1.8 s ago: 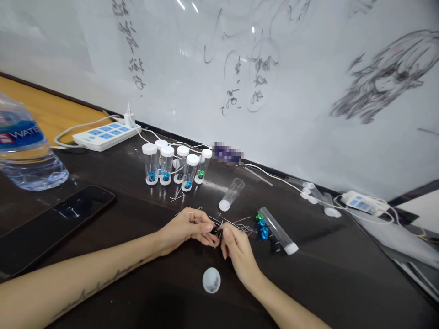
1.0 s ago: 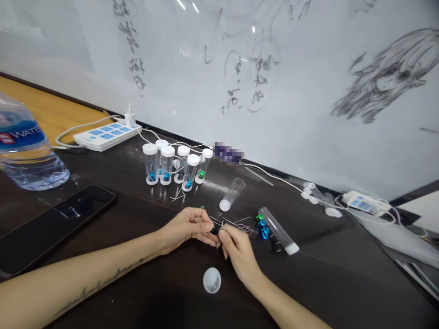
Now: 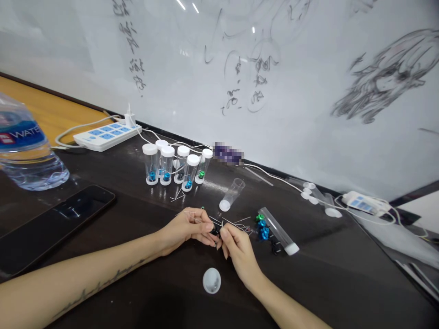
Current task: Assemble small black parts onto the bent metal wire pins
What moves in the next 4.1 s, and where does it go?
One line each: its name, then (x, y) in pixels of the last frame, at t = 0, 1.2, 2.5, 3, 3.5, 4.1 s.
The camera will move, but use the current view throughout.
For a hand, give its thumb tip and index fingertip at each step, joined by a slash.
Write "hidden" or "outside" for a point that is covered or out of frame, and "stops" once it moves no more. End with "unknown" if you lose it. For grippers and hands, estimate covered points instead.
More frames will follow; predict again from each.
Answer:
right hand: (220, 230)/(220, 243) (218, 232)/(220, 241) (221, 229)/(220, 234) (220, 229)/(220, 242) (218, 231)/(219, 237) (221, 229)/(220, 238)

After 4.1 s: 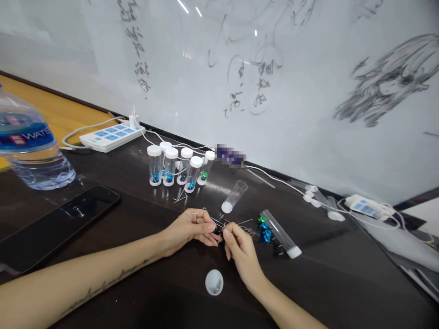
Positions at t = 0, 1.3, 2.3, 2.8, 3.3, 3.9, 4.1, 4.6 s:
right hand: (224, 231)/(222, 240) (223, 231)/(223, 241) (223, 231)/(223, 240) (225, 231)/(222, 233) (221, 232)/(221, 231) (225, 228)/(226, 244) (226, 230)/(225, 242) (226, 228)/(222, 239)

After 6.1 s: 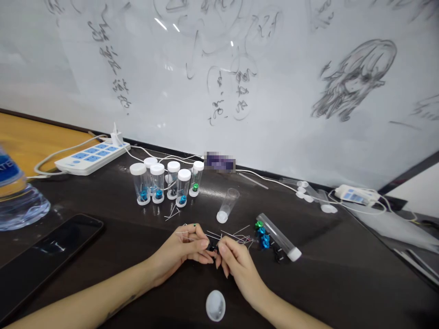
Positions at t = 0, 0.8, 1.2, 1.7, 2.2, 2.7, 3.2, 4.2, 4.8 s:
right hand: (219, 242)/(219, 261) (219, 244)/(217, 255) (219, 244)/(218, 257) (220, 243)/(218, 257) (219, 245)/(217, 248) (221, 243)/(217, 257) (216, 247)/(217, 250) (221, 245)/(217, 247) (221, 243)/(218, 258)

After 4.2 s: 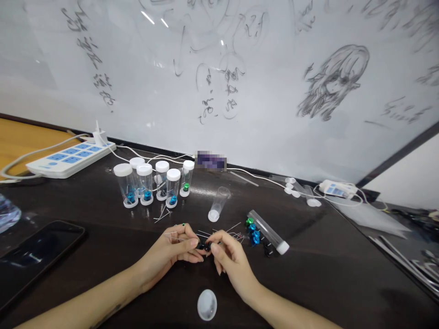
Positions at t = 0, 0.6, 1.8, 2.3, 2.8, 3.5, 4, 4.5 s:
right hand: (211, 244)/(207, 246) (212, 241)/(209, 257) (211, 242)/(209, 268) (213, 241)/(209, 266) (206, 250)/(207, 245) (208, 246)/(209, 258) (209, 245)/(209, 255) (206, 248)/(207, 254)

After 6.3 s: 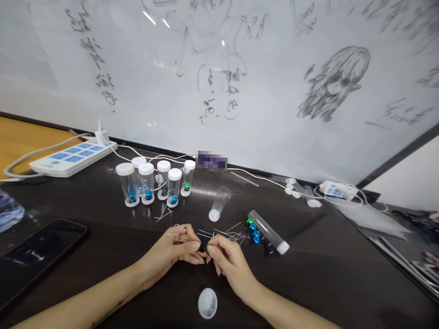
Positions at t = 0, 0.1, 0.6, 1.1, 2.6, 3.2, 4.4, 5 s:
right hand: (208, 246)/(208, 258) (206, 250)/(207, 250) (205, 250)/(208, 251) (206, 251)/(210, 254) (208, 247)/(208, 250) (207, 247)/(207, 248) (212, 243)/(211, 261) (214, 241)/(209, 262)

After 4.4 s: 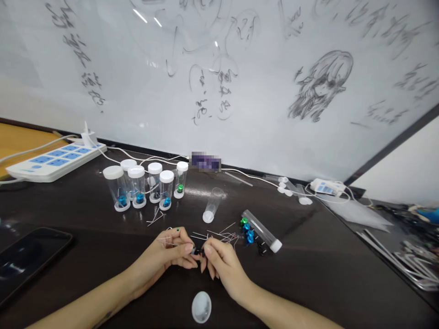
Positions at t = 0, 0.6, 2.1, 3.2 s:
right hand: (205, 245)/(204, 264) (207, 243)/(203, 265) (200, 253)/(201, 243) (201, 249)/(202, 253)

